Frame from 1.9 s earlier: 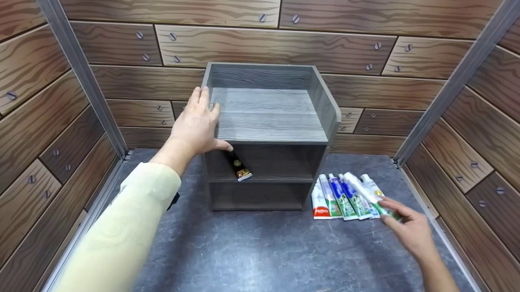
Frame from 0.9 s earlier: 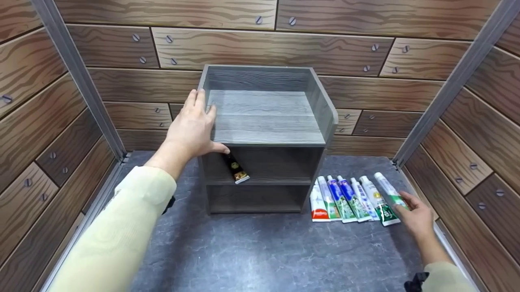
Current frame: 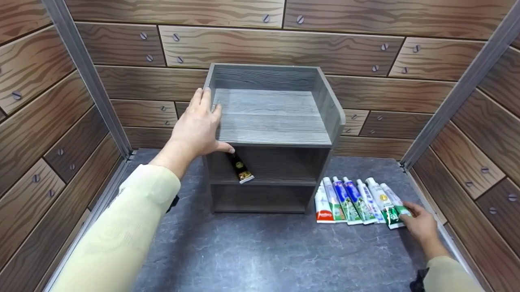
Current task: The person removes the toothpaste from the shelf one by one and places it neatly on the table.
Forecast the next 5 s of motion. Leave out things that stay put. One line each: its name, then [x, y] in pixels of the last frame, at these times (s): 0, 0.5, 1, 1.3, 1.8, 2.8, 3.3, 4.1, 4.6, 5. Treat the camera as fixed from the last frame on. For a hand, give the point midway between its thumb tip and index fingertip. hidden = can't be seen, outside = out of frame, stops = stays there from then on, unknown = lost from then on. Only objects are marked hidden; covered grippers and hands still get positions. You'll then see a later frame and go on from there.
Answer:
right hand: [406, 211] [407, 212] [406, 214] [407, 213] [403, 205] [363, 194] [323, 190] [270, 174] [249, 173] [245, 170]

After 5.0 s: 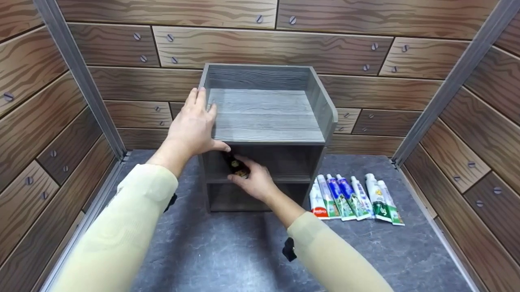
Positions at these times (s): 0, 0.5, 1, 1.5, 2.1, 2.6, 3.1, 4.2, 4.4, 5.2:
black toothpaste tube: [235, 163] [235, 163] [234, 165] [233, 165] [232, 164] [232, 165] [241, 173] [303, 192] [314, 195] [381, 188]
right hand: [241, 168] [241, 168] [240, 171] [242, 170] [241, 169] [245, 173] [256, 185] [322, 205] [333, 207] [394, 200]

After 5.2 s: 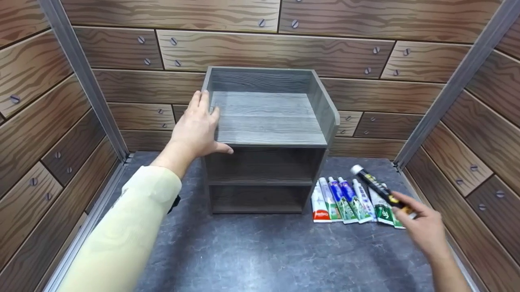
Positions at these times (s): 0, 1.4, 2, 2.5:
black toothpaste tube: [383, 191] [405, 200] [405, 204] [403, 206]
right hand: [396, 203] [415, 208] [414, 211] [411, 215]

